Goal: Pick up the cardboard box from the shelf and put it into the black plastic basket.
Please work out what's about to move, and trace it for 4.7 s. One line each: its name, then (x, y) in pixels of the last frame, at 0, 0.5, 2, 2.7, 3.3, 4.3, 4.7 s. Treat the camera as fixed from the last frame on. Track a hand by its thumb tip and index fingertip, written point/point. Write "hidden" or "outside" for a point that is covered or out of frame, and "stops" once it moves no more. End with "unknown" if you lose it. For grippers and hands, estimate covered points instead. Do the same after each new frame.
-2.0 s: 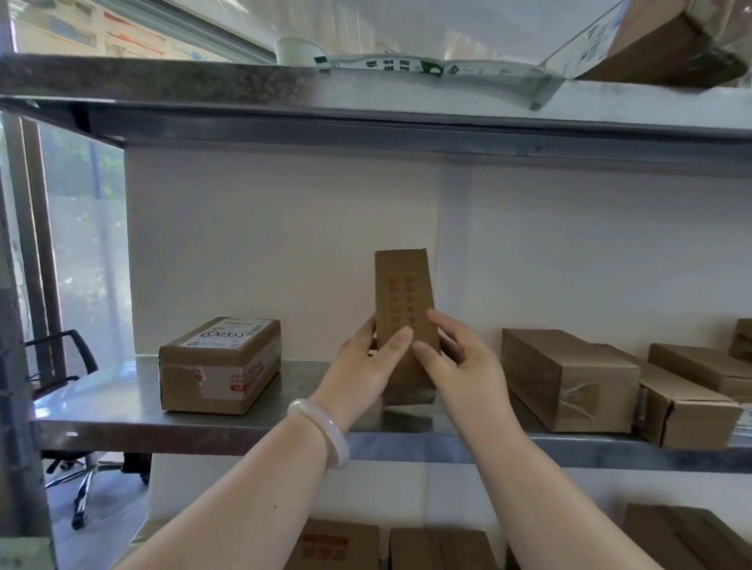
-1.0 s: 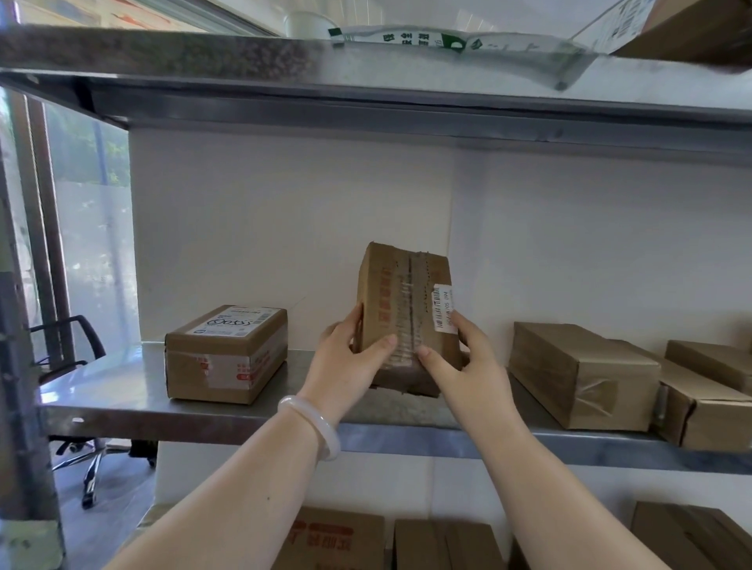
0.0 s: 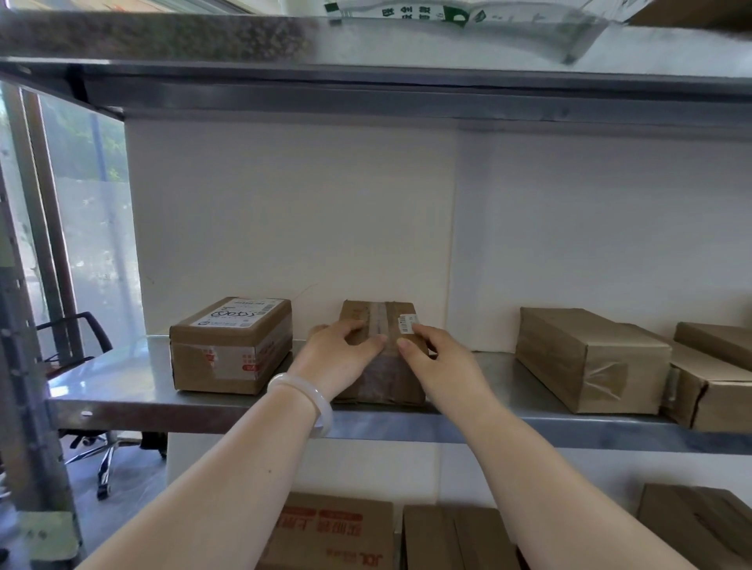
taped cardboard box with red print: (378, 350) (397, 360) (397, 360) (397, 360) (397, 360) (397, 360) hidden
cardboard box with white label and blue note: (592, 358) (592, 358) (595, 298) (597, 298) (582, 286) outside hidden
left hand: (385, 331)/(365, 316) (438, 318)/(431, 286) (630, 310)/(559, 277) (591, 305)/(552, 276) (608, 313)/(523, 276) outside/(721, 365) unknown
right hand: (401, 336)/(414, 318) (440, 334)/(446, 294) (640, 321)/(627, 288) (632, 312)/(620, 277) (622, 318)/(614, 276) outside unknown

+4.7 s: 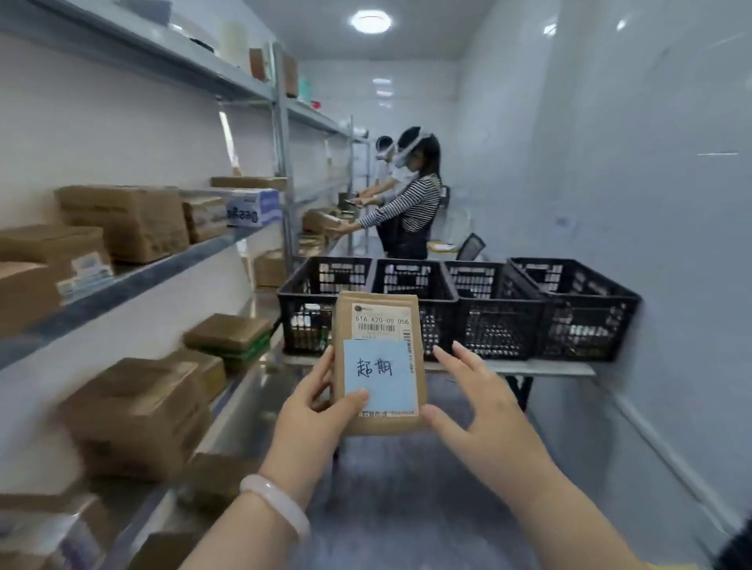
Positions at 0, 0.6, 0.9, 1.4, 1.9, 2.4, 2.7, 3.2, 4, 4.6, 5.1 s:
cardboard box with white label and blue note: (380, 362) outside outside outside outside outside outside outside outside hidden hidden
left hand: (366, 396)/(336, 343) outside outside outside outside outside outside outside unknown
right hand: (423, 402)/(433, 342) outside outside outside outside outside outside outside unknown

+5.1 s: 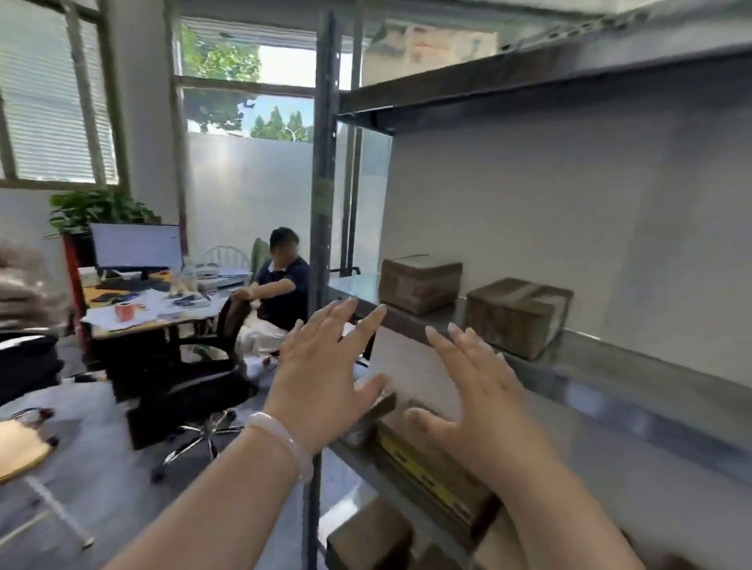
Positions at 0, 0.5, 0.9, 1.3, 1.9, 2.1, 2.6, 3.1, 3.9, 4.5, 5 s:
long narrow cardboard box: hidden outside outside outside outside outside (747, 333) (667, 359) (653, 368) stops
left hand: (389, 369)/(379, 297) (592, 408)/(597, 325) outside outside outside outside (742, 320)/(692, 295) (654, 324)/(673, 339) outside outside outside
right hand: (405, 402)/(433, 314) (594, 428)/(666, 346) outside outside outside outside outside (665, 375)/(670, 330) outside outside outside

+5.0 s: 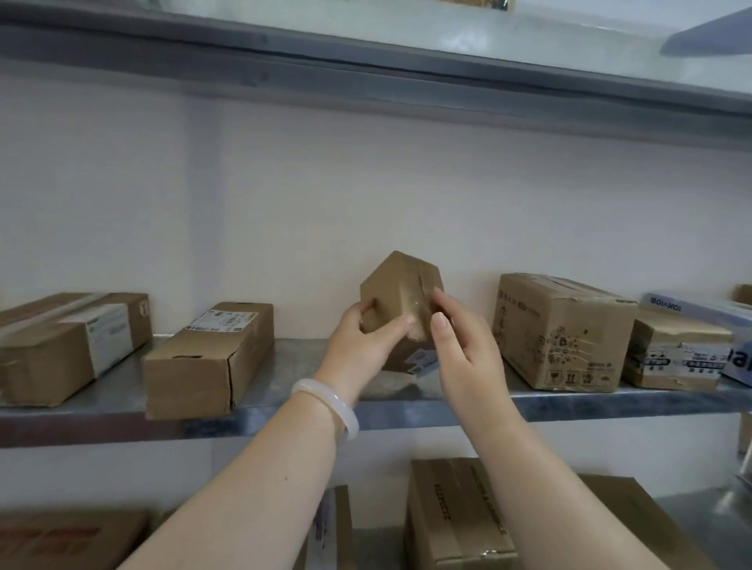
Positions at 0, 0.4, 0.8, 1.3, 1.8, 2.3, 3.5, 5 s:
small cardboard box with purple-marked label and blue note: (403, 313) (390, 301) (376, 302) (419, 323) outside hidden hidden hidden
left hand: (419, 313)/(380, 297) (373, 323)/(377, 292) (380, 321)/(344, 281) (421, 343)/(393, 291) outside/(590, 530) unknown
right hand: (438, 314)/(431, 285) (420, 326)/(408, 302) (408, 339)/(407, 297) (453, 362)/(459, 315) outside unknown

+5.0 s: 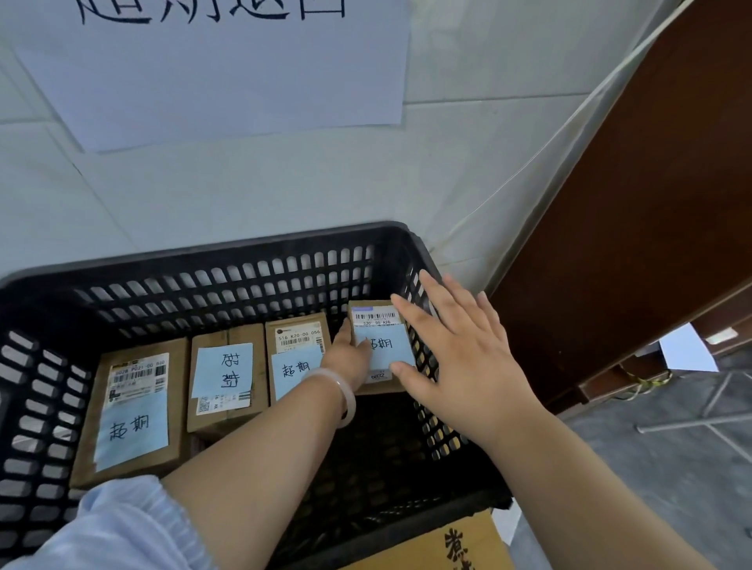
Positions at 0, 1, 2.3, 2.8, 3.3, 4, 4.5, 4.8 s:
small cardboard box with purple-marked label and blue note: (380, 346) (362, 348) (489, 541) hidden hidden hidden hidden hidden
left hand: (363, 337)/(345, 314) (345, 411)/(392, 361) unknown
right hand: (392, 360)/(394, 291) (396, 370)/(394, 316) outside unknown

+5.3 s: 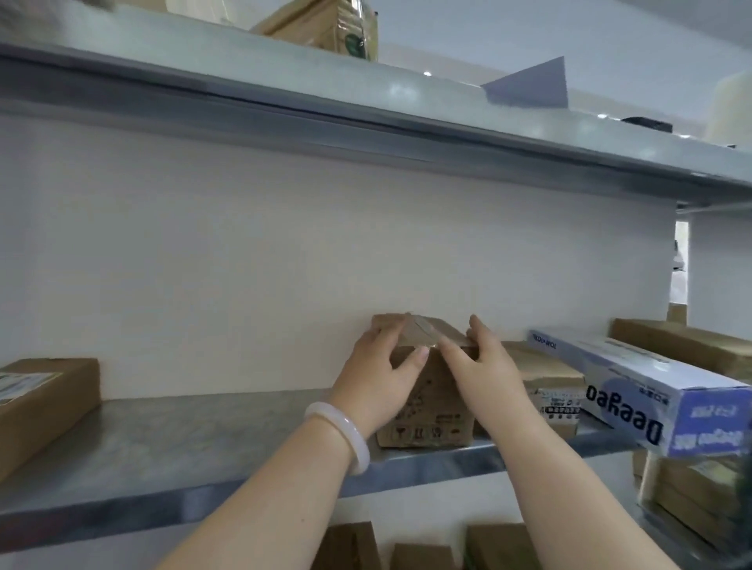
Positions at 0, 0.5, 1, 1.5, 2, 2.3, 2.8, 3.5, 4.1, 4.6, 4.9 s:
printed cardboard box labelled 8589: (423, 380) (363, 357) (321, 338) (288, 342) (249, 364) (221, 385) (243, 389) stops
small cardboard box with black-and-white printed tape: (546, 388) (546, 388) (546, 388) (546, 388) (546, 388) (546, 388) (546, 388) (546, 388) (528, 382) (494, 358) (470, 359)
left hand: (423, 347)/(408, 312) (362, 300)/(343, 309) (292, 328)/(282, 314) (302, 358)/(237, 312) (200, 339)/(226, 344) (196, 341)/(175, 309) (247, 347)/(210, 286) (521, 375)/(498, 336) (513, 382)/(505, 364) (524, 380)/(435, 342) (457, 373)/(423, 351)
right hand: (442, 334)/(471, 308) (375, 343)/(382, 296) (359, 340)/(387, 304) (310, 359)/(307, 319) (262, 372)/(278, 318) (231, 355)/(255, 318) (266, 360)/(291, 306) (537, 354)/(551, 309) (555, 365)/(551, 362) (508, 398)/(504, 358) (513, 399)/(541, 348)

